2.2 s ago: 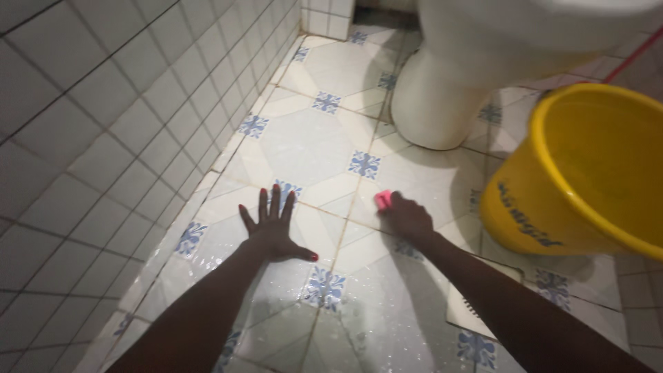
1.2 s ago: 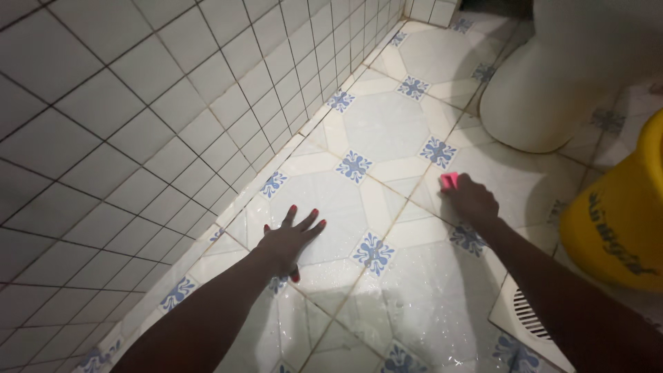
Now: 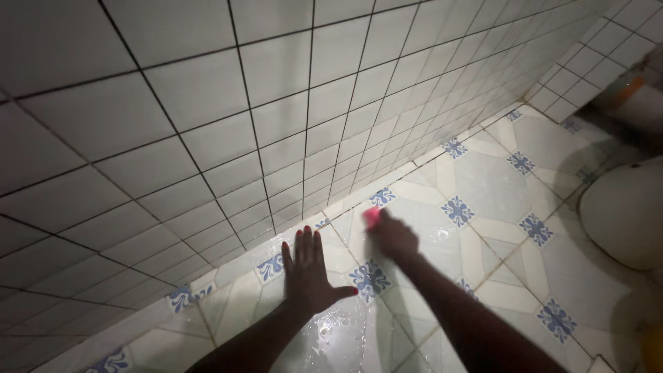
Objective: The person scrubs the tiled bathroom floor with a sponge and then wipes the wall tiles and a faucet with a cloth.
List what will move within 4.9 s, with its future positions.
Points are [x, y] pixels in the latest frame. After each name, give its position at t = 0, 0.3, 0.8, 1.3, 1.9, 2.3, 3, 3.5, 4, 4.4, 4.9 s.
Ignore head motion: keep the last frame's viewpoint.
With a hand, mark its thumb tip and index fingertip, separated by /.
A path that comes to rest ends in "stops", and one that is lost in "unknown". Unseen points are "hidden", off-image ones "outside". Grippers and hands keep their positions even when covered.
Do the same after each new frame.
pink scrubber: [373, 218] [323, 244] [300, 251] [307, 240] [298, 249] [291, 263] [336, 249] [360, 231] [352, 251] [352, 206] [342, 214]
left hand: [357, 293]/[312, 232] [344, 297]/[306, 234] [310, 292]/[269, 235] [312, 299]/[271, 239] [308, 302]/[274, 239] [309, 304]/[276, 236] [323, 280]/[285, 237] [345, 286]/[308, 229] [346, 284]/[309, 226] [346, 285]/[311, 225] [328, 284]/[314, 237]
right hand: [366, 230]/[381, 222] [324, 257]/[336, 245] [304, 263]/[310, 253] [309, 257]/[315, 241] [304, 263]/[312, 251] [301, 271]/[306, 257] [339, 260]/[351, 245] [360, 248]/[370, 237] [363, 259]/[366, 253] [361, 216]/[363, 208] [353, 222]/[355, 215]

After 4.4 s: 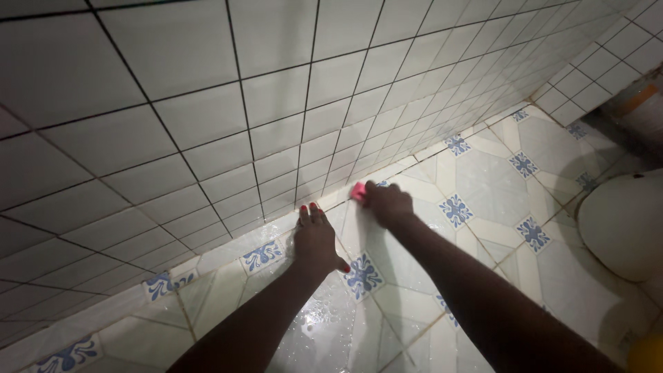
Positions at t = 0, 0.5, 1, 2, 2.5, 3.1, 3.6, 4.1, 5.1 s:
pink scrubber: [359, 193] [349, 199] [370, 198] [343, 236] [335, 243] [309, 232] [320, 219] [359, 206] [349, 204]
left hand: [347, 272]/[317, 208] [328, 269]/[317, 220] [331, 270]/[316, 217] [315, 261]/[316, 215] [310, 233]/[314, 207] [291, 265]/[290, 223] [290, 262]/[287, 224] [300, 273]/[293, 229] [357, 285]/[306, 222]
right hand: [368, 204]/[371, 196] [360, 209]/[362, 203] [376, 209]/[380, 200] [345, 249]/[355, 240] [341, 255]/[350, 245] [312, 244]/[322, 231] [318, 232]/[331, 223] [355, 214]/[369, 211] [341, 211]/[359, 207]

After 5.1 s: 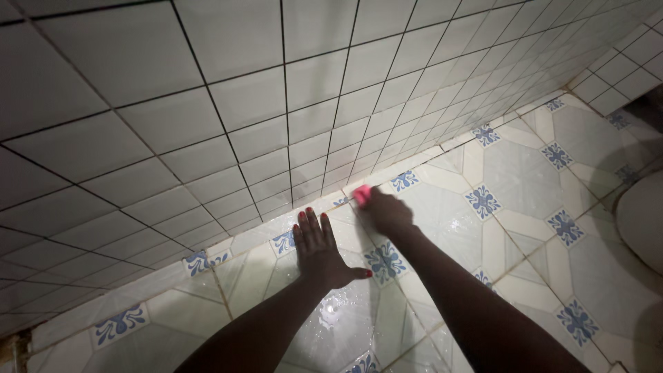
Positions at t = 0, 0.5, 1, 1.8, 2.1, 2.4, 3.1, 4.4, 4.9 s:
pink scrubber: [363, 196] [347, 223] [404, 276] [392, 262] [357, 199] [403, 281] [437, 284] [398, 301] [396, 290]
left hand: [369, 274]/[320, 213] [366, 276]/[319, 212] [373, 277]/[338, 211] [374, 284]/[345, 207] [373, 283]/[349, 205] [373, 281]/[348, 203] [394, 297]/[408, 227] [397, 293]/[427, 235] [361, 286]/[415, 242]
right hand: [354, 203]/[372, 199] [357, 232]/[361, 226] [406, 288]/[418, 279] [395, 275]/[406, 265] [360, 215]/[371, 206] [409, 298]/[418, 287] [442, 300]/[450, 294] [400, 322]/[413, 316] [403, 312]/[412, 303]

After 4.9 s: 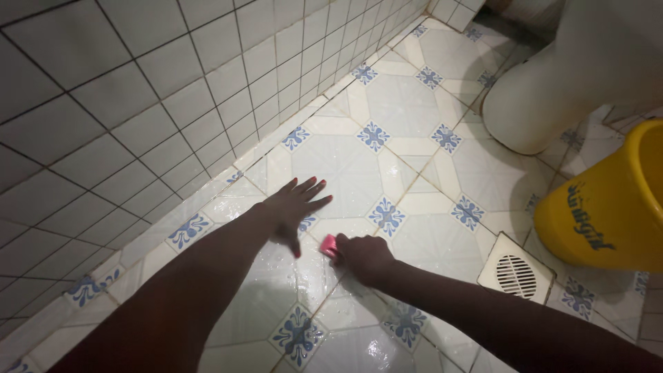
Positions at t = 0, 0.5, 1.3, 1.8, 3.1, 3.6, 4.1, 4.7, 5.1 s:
pink scrubber: [329, 247] [328, 252] [370, 241] [362, 229] [360, 243] [372, 231] [398, 202] [372, 240] [380, 245]
left hand: [292, 258]/[330, 195] [285, 265]/[329, 195] [284, 256]/[327, 196] [311, 264]/[326, 188] [314, 252]/[333, 196] [299, 264]/[332, 198] [322, 272]/[333, 192] [340, 251]/[327, 183] [327, 250]/[335, 192]
right hand: [341, 263]/[348, 251] [336, 266]/[342, 255] [376, 247]/[372, 243] [368, 235]/[367, 234] [364, 246]/[368, 249] [384, 233]/[383, 235] [398, 211]/[415, 208] [387, 244]/[385, 233] [391, 252]/[393, 240]

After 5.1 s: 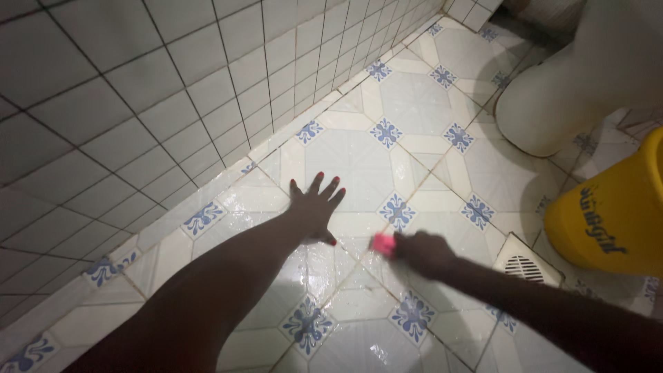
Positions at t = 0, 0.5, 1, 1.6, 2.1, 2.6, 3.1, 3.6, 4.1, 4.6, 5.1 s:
pink scrubber: [384, 245] [398, 216] [387, 223] [385, 225] [431, 229] [403, 203] [396, 205] [389, 210] [374, 233] [390, 213] [395, 205]
left hand: [332, 247]/[342, 189] [311, 274]/[337, 195] [338, 289]/[334, 201] [332, 327]/[347, 246] [361, 233]/[360, 196] [343, 205]/[333, 170] [352, 221]/[331, 168] [353, 228]/[332, 162] [354, 219]/[333, 163] [344, 236]/[335, 162] [344, 234]/[337, 161]
right hand: [396, 253]/[398, 241] [409, 227]/[415, 221] [396, 236]/[403, 227] [396, 235]/[403, 229] [430, 242]/[447, 239] [405, 214]/[418, 212] [397, 216]/[410, 217] [393, 216]/[406, 218] [379, 242]/[388, 238] [392, 223]/[406, 227] [398, 215]/[409, 219]

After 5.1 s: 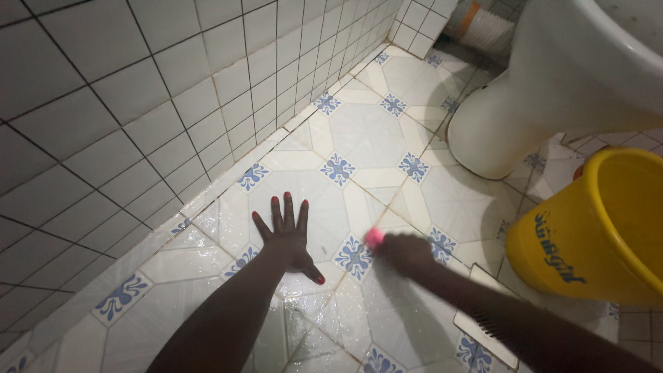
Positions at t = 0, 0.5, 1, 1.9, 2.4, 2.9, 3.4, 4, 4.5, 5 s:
pink scrubber: [374, 238] [386, 223] [437, 231] [396, 205] [399, 204] [413, 231] [417, 264] [424, 263] [423, 285] [421, 310]
left hand: [320, 284]/[303, 199] [319, 284]/[302, 199] [319, 284]/[303, 199] [326, 247]/[310, 204] [335, 255]/[310, 201] [329, 274]/[307, 200] [333, 272]/[304, 203] [360, 321]/[337, 233] [358, 313]/[340, 229] [357, 313]/[365, 230]
right hand: [379, 250]/[392, 252] [387, 231]/[403, 235] [429, 239]/[447, 245] [396, 215]/[412, 212] [399, 211]/[416, 211] [412, 245]/[426, 248] [414, 279]/[432, 278] [418, 281]/[433, 289] [419, 300]/[435, 305] [417, 325]/[437, 330]

